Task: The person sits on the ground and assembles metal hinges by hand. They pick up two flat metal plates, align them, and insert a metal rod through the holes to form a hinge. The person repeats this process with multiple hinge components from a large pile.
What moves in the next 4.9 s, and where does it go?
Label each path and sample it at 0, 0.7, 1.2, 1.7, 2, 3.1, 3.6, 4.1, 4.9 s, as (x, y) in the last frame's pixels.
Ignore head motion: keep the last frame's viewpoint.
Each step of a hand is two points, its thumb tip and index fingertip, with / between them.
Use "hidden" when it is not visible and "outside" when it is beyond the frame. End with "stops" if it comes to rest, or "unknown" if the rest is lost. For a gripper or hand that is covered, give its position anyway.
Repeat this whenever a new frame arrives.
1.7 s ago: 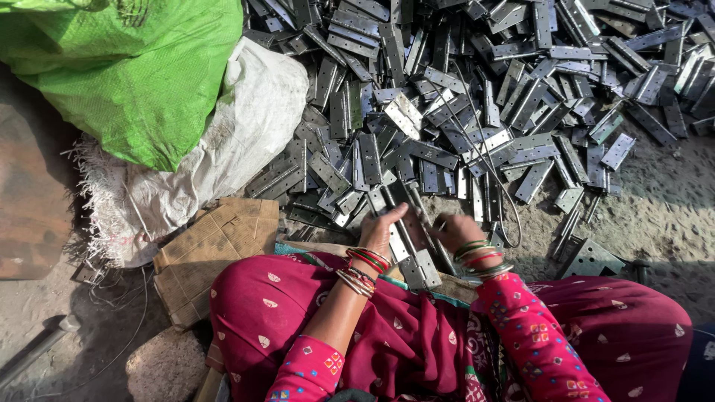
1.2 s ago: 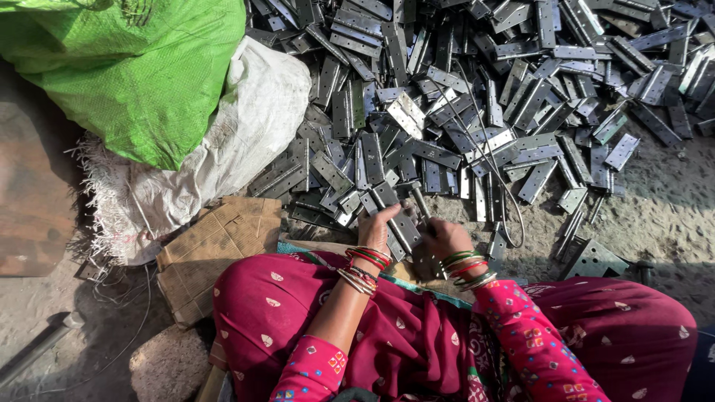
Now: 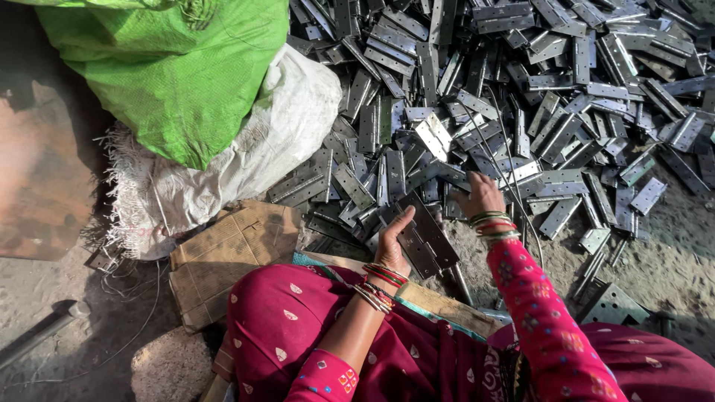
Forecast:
stack of metal hinges: (421, 237) (408, 238) (398, 241) (409, 247) (413, 249) (421, 255) (414, 249) (409, 250) (403, 243)
dark metal hinge: (454, 176) (461, 203) hidden hidden hidden hidden hidden hidden hidden
left hand: (408, 213)/(417, 210) (404, 220)/(407, 217) (397, 218)/(383, 222) (418, 225)/(401, 227) (424, 229)/(416, 223) (423, 227)/(414, 228) (421, 226)/(408, 226) (417, 226)/(400, 226) (410, 222)/(377, 227)
right hand: (447, 191)/(465, 168) (466, 222)/(465, 222) (429, 265)/(430, 241) (434, 248)/(439, 235) (431, 255)/(432, 239) (428, 244)/(425, 237) (453, 218)/(472, 209) (458, 218)/(462, 215) (432, 260)/(434, 249)

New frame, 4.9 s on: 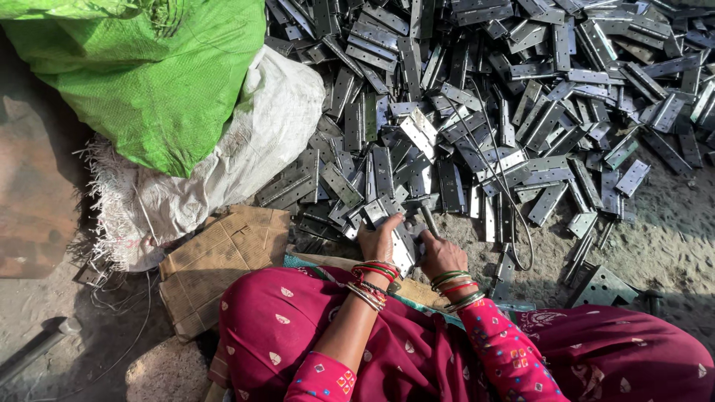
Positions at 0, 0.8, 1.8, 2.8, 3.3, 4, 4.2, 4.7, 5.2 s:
left hand: (396, 214)/(365, 222) (399, 214)/(367, 219) (398, 216)/(386, 209) (398, 217)/(372, 216) (402, 217)/(381, 211) (400, 218)/(389, 210) stops
right hand: (421, 251)/(423, 240) (423, 251)/(437, 232) (413, 254)/(434, 233) (416, 241)/(422, 227) (425, 240)/(435, 211) (415, 250)/(434, 229) (417, 249)/(437, 230) (418, 246)/(431, 230) (420, 235)/(427, 237)

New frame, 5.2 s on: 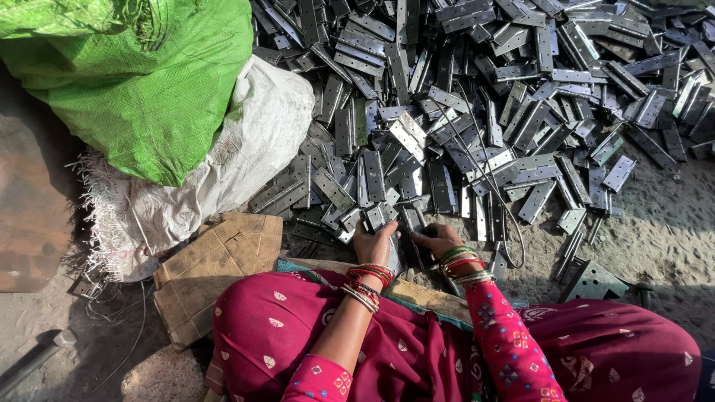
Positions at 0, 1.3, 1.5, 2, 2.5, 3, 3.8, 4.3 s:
left hand: (393, 220)/(379, 212) (394, 217)/(386, 213) (392, 213)/(386, 216) (405, 217)/(397, 215) (405, 220)/(390, 221) (402, 223)/(366, 229) (400, 222)/(394, 222) (400, 221)/(370, 228)
right hand: (412, 235)/(419, 238) (430, 215)/(433, 215) (434, 209)/(433, 213) (408, 235)/(410, 231) (410, 237)/(412, 229) (407, 235)/(410, 227) (393, 258)/(406, 215) (393, 258)/(412, 214)

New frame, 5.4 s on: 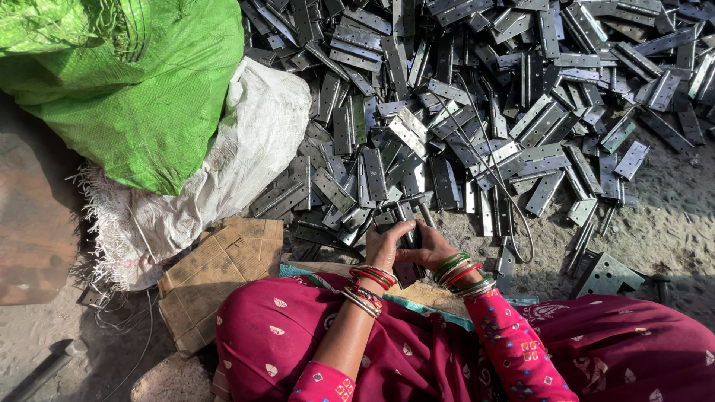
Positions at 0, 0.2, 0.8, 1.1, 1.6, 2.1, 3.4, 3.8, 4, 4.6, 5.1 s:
stack of metal hinges: (404, 243) (406, 241) (405, 236) (409, 237) (410, 238) (416, 238) outside hidden hidden hidden hidden
left hand: (408, 223)/(402, 217) (392, 213)/(396, 208) (372, 207)/(375, 202) (391, 209)/(398, 204) (408, 216)/(404, 217) (393, 214)/(394, 198) (389, 213)/(392, 218) (396, 223)/(396, 221) (397, 224)/(398, 222) (415, 236)/(409, 231) (389, 196)/(373, 176)
right hand: (395, 256)/(403, 222) (394, 255)/(401, 232) (396, 252)/(405, 231) (396, 255)/(408, 224) (399, 256)/(411, 225) (407, 251)/(416, 232) outside outside outside/(709, 231) (467, 212)/(481, 211) (443, 225)/(454, 215)

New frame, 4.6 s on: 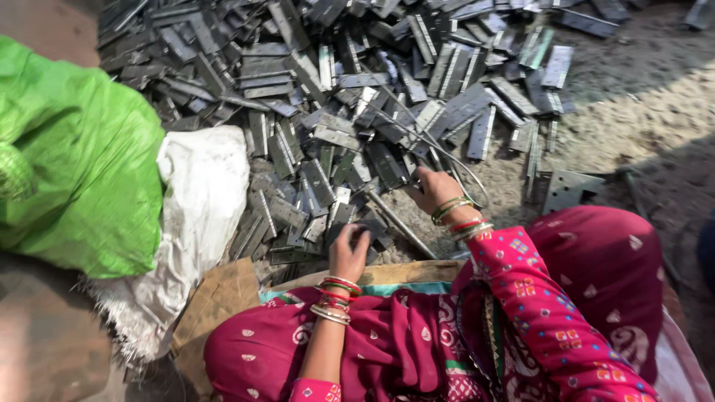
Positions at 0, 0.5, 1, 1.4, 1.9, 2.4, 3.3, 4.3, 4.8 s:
grey steel hinge: (342, 208) (342, 208) (317, 184) (349, 248) (355, 231) hidden hidden hidden hidden
shiny steel hinge: hidden hidden hidden hidden hidden (389, 205) (385, 222) (388, 232) (388, 232)
left hand: (367, 234)/(363, 231) (333, 206)/(311, 194) (319, 205)/(311, 206) (334, 238)/(339, 237) (342, 221)/(344, 222) (331, 234)/(322, 227) (339, 238)/(330, 229) (382, 230)/(364, 216) (357, 221)/(357, 221)
right hand: (406, 191)/(419, 183) (390, 212)/(399, 197) (394, 212)/(404, 196) (367, 264)/(360, 234) (367, 243)/(368, 242) (393, 202)/(392, 208) (381, 224)/(392, 211) (385, 211)/(379, 196) (373, 203)/(373, 195)

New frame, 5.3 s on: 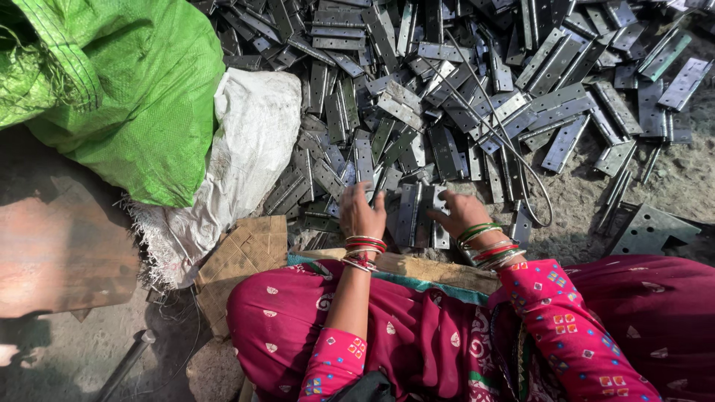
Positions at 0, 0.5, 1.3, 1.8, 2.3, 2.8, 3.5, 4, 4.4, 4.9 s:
folded metal hinge: hidden hidden (421, 200) (426, 202) (426, 206) (435, 192) (418, 214) (425, 207) (426, 200) (420, 208)
left hand: (381, 193)/(369, 185) (377, 190)/(357, 179) (404, 186)/(410, 180) (405, 189)/(410, 181) (409, 188)/(411, 181) (379, 197)/(373, 183) (357, 198)/(354, 190) (392, 190)/(392, 191) (403, 202)/(402, 190) (411, 201)/(408, 200)
right hand: (427, 213)/(443, 199) (426, 212)/(438, 205) (436, 223)/(438, 207) (439, 225)/(436, 214) (435, 230)/(433, 221) (440, 225)/(444, 210) (435, 237)/(440, 230) (437, 232)/(446, 224) (439, 214)/(448, 216) (442, 196)/(451, 199)

